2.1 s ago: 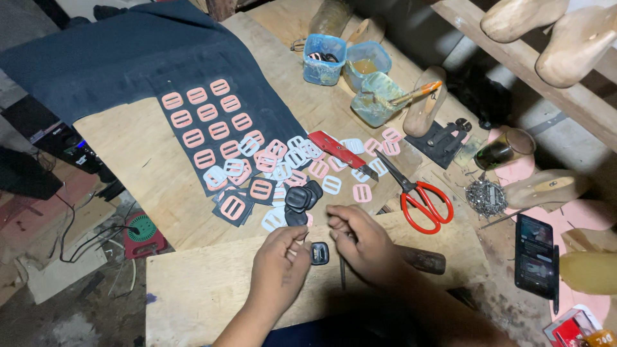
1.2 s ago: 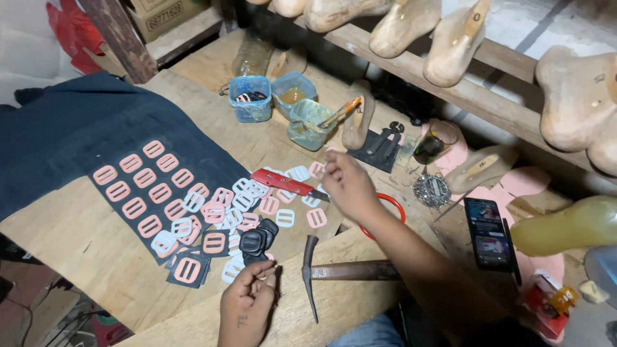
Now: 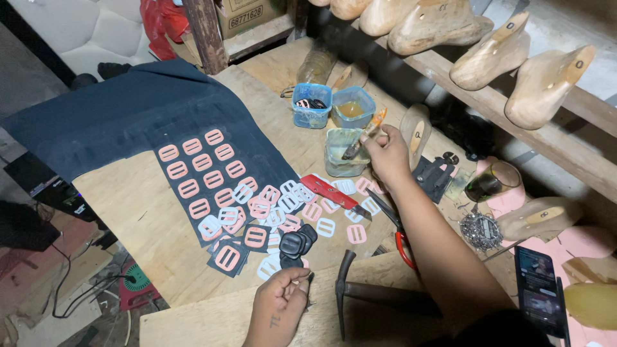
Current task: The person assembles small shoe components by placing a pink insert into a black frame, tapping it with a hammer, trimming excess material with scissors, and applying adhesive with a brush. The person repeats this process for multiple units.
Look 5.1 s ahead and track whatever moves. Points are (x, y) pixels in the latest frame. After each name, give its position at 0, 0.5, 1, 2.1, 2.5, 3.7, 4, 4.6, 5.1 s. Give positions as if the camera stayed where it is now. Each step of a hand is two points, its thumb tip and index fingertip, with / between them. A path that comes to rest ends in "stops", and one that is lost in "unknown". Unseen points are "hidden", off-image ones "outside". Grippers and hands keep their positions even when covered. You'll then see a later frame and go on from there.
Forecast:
green glue-stained plastic tub: (346, 152) (344, 150) (341, 207) (335, 272) (330, 170) (335, 166) stops
orange-handled glue brush: (365, 134) (352, 124) (362, 178) (403, 294) (461, 265) (419, 317) (418, 326) (441, 341) outside
black buckle with pink insert: hidden (324, 274) (324, 274) (324, 274) (324, 274) (332, 280) (344, 291) (339, 297) (338, 301)
left hand: (305, 285)/(309, 275) (311, 274)/(310, 262) (348, 239)/(309, 181) (345, 296)/(304, 244) (338, 196)/(299, 151) (328, 288)/(330, 274) (332, 300)/(341, 290) (334, 315)/(335, 279) (342, 321)/(338, 291)
right hand: (360, 136)/(378, 126) (337, 131)/(353, 117) (357, 195)/(360, 174) (409, 288)/(406, 272) (494, 263)/(469, 258) (414, 295)/(401, 284) (416, 302)/(397, 286) (442, 307)/(420, 303) outside/(397, 322)

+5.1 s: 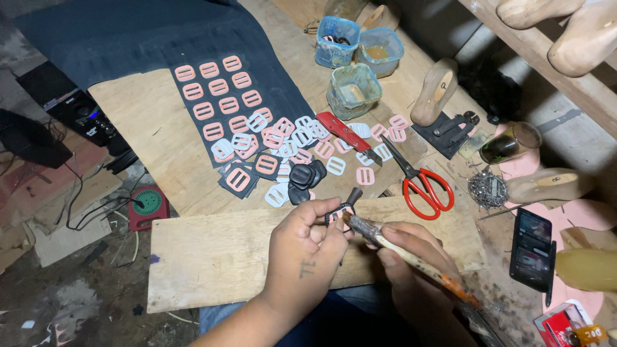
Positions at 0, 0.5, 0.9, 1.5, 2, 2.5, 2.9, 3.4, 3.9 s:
orange-handled glue brush: (410, 258) (430, 247) (415, 244) (405, 256) (420, 255) (400, 257) (395, 264) (396, 251) (410, 226)
black buckle with pink insert: (338, 216) (335, 213) (348, 224) (350, 223) (340, 215) stops
left hand: (342, 227)/(341, 204) (336, 221)/(334, 198) (333, 221)/(338, 216) (339, 226)/(328, 213) (334, 216)/(317, 209) (335, 226)/(327, 209) (334, 230)/(327, 209) (331, 233)/(328, 218) (327, 226)/(320, 210)
right hand: (390, 256)/(393, 234) (424, 248)/(415, 225) (408, 245)/(399, 222) (386, 251)/(385, 229) (398, 248)/(391, 233) (384, 252)/(385, 237) (374, 257)/(377, 237) (370, 250)/(374, 229) (387, 228)/(382, 223)

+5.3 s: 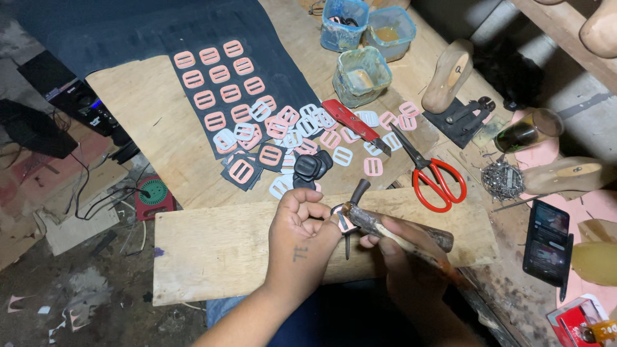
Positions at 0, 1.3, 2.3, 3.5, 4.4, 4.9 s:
orange-handled glue brush: (405, 244) (406, 238) (410, 208) (387, 61) stops
black buckle with pink insert: (344, 218) (347, 216) (309, 104) (303, 91) stops
black buckle with pink insert: hidden hidden hidden hidden (305, 159) (342, 188)
left hand: (339, 219)/(321, 198) (333, 220)/(336, 210) (296, 105)/(298, 102) (321, 202)/(319, 201) (304, 166)/(300, 160) (341, 200)/(344, 188)
right hand: (386, 243)/(385, 223) (384, 240)/(382, 221) (395, 204)/(397, 186) (392, 54)/(410, 49) (354, 180)/(356, 175) (351, 192)/(349, 180)

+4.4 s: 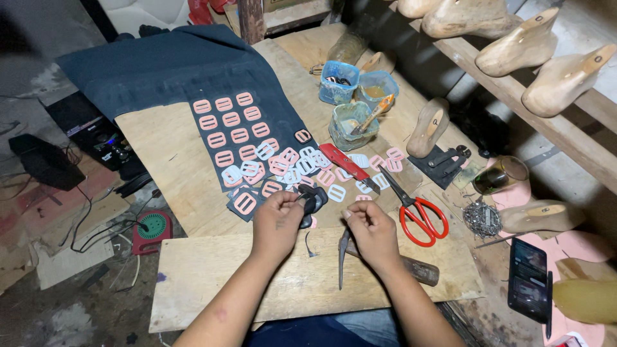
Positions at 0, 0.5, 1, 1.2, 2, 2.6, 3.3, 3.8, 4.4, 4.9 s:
black buckle with pink insert: (303, 196) (336, 223) (339, 214) (340, 212) (336, 215) (343, 214) (329, 244) stops
wooden-handled cobbler's hammer: (380, 258) (380, 258) (380, 258) (380, 258) (380, 258) (380, 258) (379, 260) (374, 250) (362, 252) (354, 259)
left hand: (301, 203)/(298, 197) (335, 234)/(338, 223) (341, 219)/(338, 203) (342, 218)/(339, 204) (333, 220)/(331, 210) (340, 222)/(344, 215) (320, 258)/(323, 245) (326, 259)/(330, 243) (326, 255)/(319, 227) (327, 258)/(319, 227)
right hand: (347, 216)/(349, 212) (344, 227)/(342, 216) (349, 222)/(342, 214) (350, 221)/(343, 218) (346, 225)/(346, 221) (353, 218)/(351, 212) (365, 270)/(372, 247) (376, 261)/(372, 252) (362, 262)/(361, 247) (353, 273)/(352, 252)

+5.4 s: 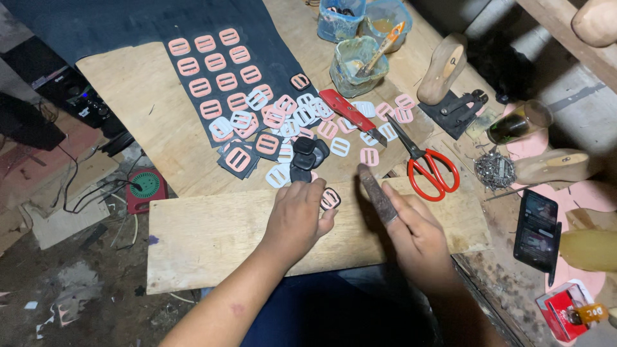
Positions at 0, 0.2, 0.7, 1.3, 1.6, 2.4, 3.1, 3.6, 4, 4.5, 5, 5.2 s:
black buckle with pink insert: (330, 200) (323, 189) (334, 202) (338, 208) (336, 205) (330, 210) (328, 213) (338, 216) (329, 201) stops
wooden-handled cobbler's hammer: (388, 210) (414, 222) (380, 246) (386, 251) (376, 251) (382, 252) (372, 254) (376, 251) (383, 242) (370, 208) (368, 206) (362, 217)
left hand: (330, 212)/(323, 186) (320, 193)/(322, 182) (334, 203)/(335, 191) (329, 207)/(338, 195) (328, 206)/(336, 192) (328, 215)/(334, 203) (329, 219)/(334, 210) (325, 223)/(340, 210) (320, 210)/(325, 198) (322, 220)/(322, 210) stops
right hand: (386, 218)/(383, 192) (392, 231)/(398, 209) (366, 247)/(365, 231) (371, 257)/(369, 244) (362, 260)/(359, 246) (362, 259)/(357, 245) (351, 256)/(354, 248) (352, 253)/(354, 243) (359, 244)/(370, 235) (350, 215)/(349, 197) (350, 220)/(349, 202) (345, 228)/(342, 212)

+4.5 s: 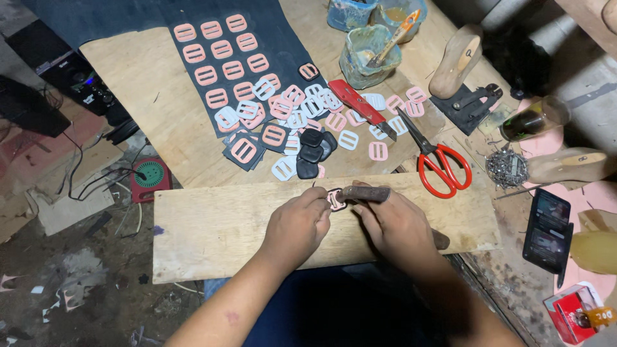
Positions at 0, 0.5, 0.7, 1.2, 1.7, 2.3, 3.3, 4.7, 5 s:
black buckle with pink insert: (336, 200) (335, 199) (336, 199) (335, 199) (335, 199) (333, 201) (326, 183) hidden hidden
wooden-handled cobbler's hammer: (378, 204) (376, 202) (369, 212) (376, 203) (375, 205) (366, 205) (396, 210) (388, 204) (390, 202)
left hand: (327, 214)/(328, 205) (327, 214)/(329, 203) (327, 215)/(329, 203) (325, 212)/(328, 204) (324, 211)/(326, 206) (325, 211)/(327, 207) (312, 184)/(320, 188) (323, 115)/(319, 110) (315, 140)/(313, 128)
right hand: (356, 211)/(357, 192) (357, 215)/(356, 197) (352, 224)/(349, 208) (357, 211)/(357, 194) (350, 207)/(349, 192) (343, 205)/(341, 190) (368, 213)/(357, 191) (359, 208)/(357, 189) (361, 208)/(363, 187)

